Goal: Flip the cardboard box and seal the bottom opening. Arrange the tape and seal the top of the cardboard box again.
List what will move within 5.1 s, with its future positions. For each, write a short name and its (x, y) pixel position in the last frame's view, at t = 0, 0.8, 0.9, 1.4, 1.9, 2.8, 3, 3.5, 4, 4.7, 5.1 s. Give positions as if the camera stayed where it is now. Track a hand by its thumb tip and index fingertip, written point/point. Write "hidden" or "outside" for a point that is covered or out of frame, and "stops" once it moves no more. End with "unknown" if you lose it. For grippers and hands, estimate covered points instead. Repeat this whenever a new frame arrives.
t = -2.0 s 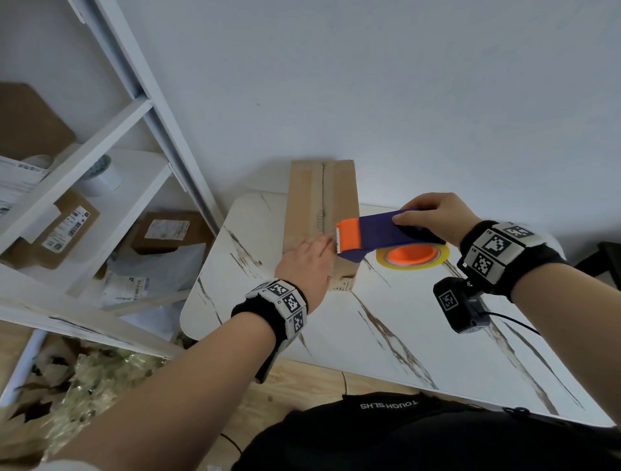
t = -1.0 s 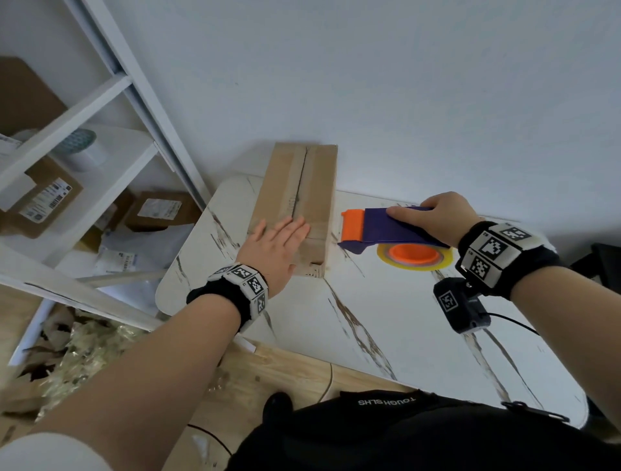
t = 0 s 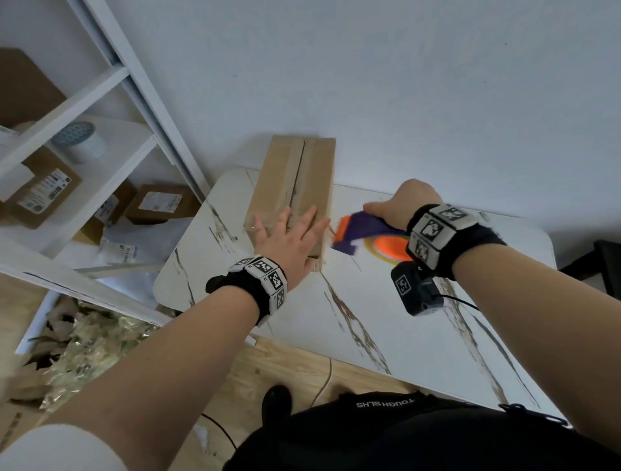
purple and orange tape dispenser: (376, 236) (368, 254) (367, 257) stops
left hand: (317, 257)/(325, 212) (302, 229)/(304, 200) (285, 225)/(280, 194) (236, 223)/(252, 221) (248, 233)/(258, 226) (259, 230)/(259, 196) (266, 232)/(274, 223) (254, 232)/(270, 215) (248, 223)/(270, 206) (250, 226)/(275, 209) (252, 227)/(272, 210)
right hand: (369, 209)/(399, 216) (359, 262)/(376, 270) (352, 270)/(369, 278) (329, 240)/(317, 242) (313, 241)/(312, 245) (283, 244)/(297, 213) (280, 247)/(284, 248) (299, 246)/(302, 240) (322, 239)/(305, 215) (306, 252)/(305, 228) (310, 244)/(304, 233)

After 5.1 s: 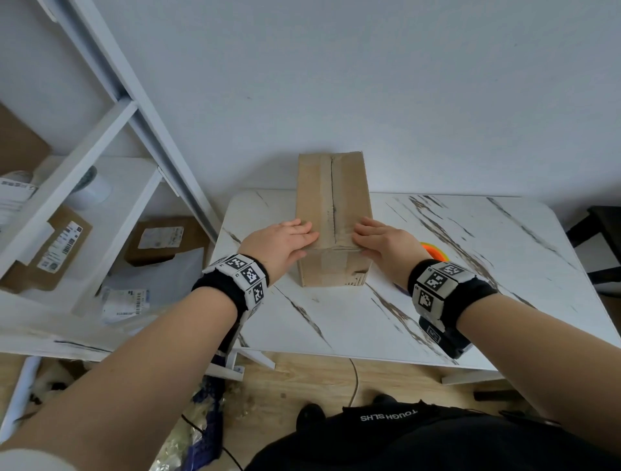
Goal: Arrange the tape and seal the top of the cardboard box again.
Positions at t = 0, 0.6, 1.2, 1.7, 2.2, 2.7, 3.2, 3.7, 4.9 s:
brown cardboard box: (333, 218) (301, 219) (291, 252) (292, 254) (299, 250) (298, 244) (326, 218) (337, 213) (336, 220)
purple and orange tape dispenser: (417, 256) (417, 256) (417, 256) (417, 256) (417, 256) (417, 256) (417, 256) (411, 258) (382, 205)
left hand: (305, 245)/(319, 225) (287, 257)/(313, 242) (292, 262)/(285, 231) (282, 278)/(271, 242) (261, 285)/(260, 235) (264, 276)/(276, 251) (305, 252)/(307, 251) (326, 245)/(325, 247) (320, 183)/(329, 177)
right hand: (365, 252)/(355, 242) (295, 287)/(315, 230) (324, 279)/(318, 236) (296, 282)/(303, 246) (345, 264)/(340, 229) (322, 249)/(306, 220) (337, 260)/(329, 245) (393, 286)/(394, 267) (382, 175)/(385, 176)

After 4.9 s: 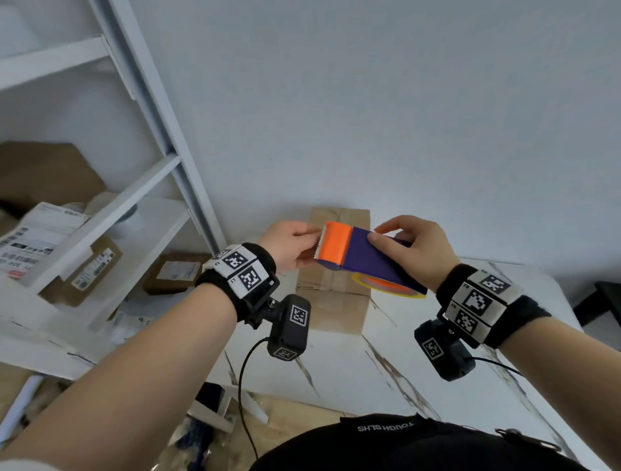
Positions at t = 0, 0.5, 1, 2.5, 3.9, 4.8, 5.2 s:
purple and orange tape dispenser: (371, 258) (366, 264) (397, 291) (399, 291) (441, 296) (452, 290) (430, 299)
left hand: (318, 235)/(327, 231) (290, 237)/(289, 241) (286, 271)/(288, 276) (301, 271)/(305, 260) (340, 309)/(346, 275) (357, 312)/(371, 288) (362, 307)/(369, 292)
right hand: (370, 232)/(374, 234) (349, 241)/(362, 246) (373, 271)/(394, 275) (377, 270)/(399, 275) (418, 275)/(439, 285) (408, 290)/(412, 282) (423, 301)/(423, 293)

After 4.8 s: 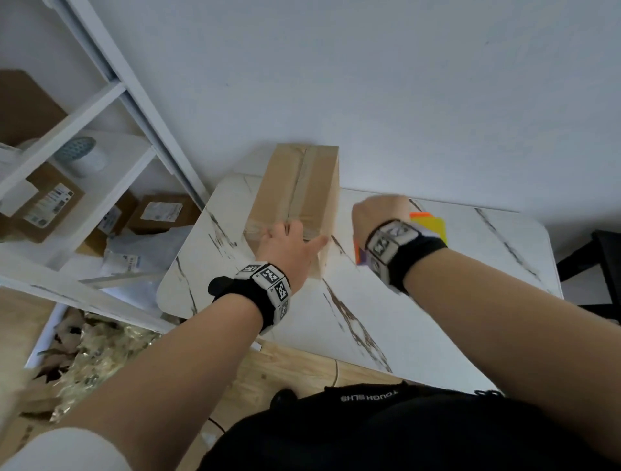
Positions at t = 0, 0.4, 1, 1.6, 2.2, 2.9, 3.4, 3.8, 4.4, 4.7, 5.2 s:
brown cardboard box: (295, 206) (295, 206) (295, 206) (295, 206) (295, 206) (295, 206) (295, 206) (295, 206) (295, 206) (292, 215) (275, 212)
purple and orange tape dispenser: (403, 236) (387, 245) (373, 268) stops
left hand: (305, 256)/(322, 232) (309, 251)/(320, 236) (232, 225)/(242, 217) (244, 243)/(243, 248) (246, 241)/(245, 242) (259, 248)/(265, 236) (272, 240)/(282, 231) (257, 246)/(274, 238) (250, 237)/(272, 224) (255, 237)/(269, 214) (253, 257)/(274, 239)
right hand: (360, 234)/(365, 227) (380, 247)/(382, 239) (337, 242)/(336, 242) (307, 250)/(319, 263) (299, 253)/(313, 270) (278, 250)/(289, 244) (273, 250)/(286, 259) (293, 260)/(291, 246) (308, 258)/(308, 235) (278, 269)/(276, 253) (263, 270)/(281, 225)

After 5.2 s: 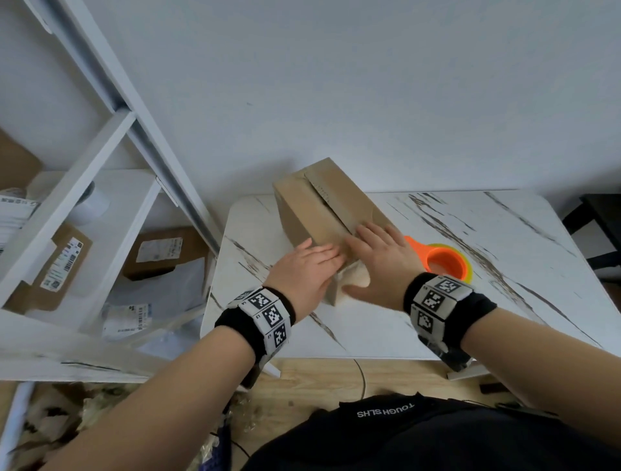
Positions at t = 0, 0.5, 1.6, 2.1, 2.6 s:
brown cardboard box: (332, 223) (316, 246) (312, 246) (323, 231) (331, 191)
left hand: (331, 272)/(346, 250) (321, 259)/(315, 234) (278, 266)/(262, 232) (292, 241)/(261, 202) (304, 199)/(276, 165)
right hand: (342, 283)/(345, 235) (363, 274)/(346, 248) (343, 267)/(338, 243) (356, 249)/(379, 208) (363, 199)/(382, 162)

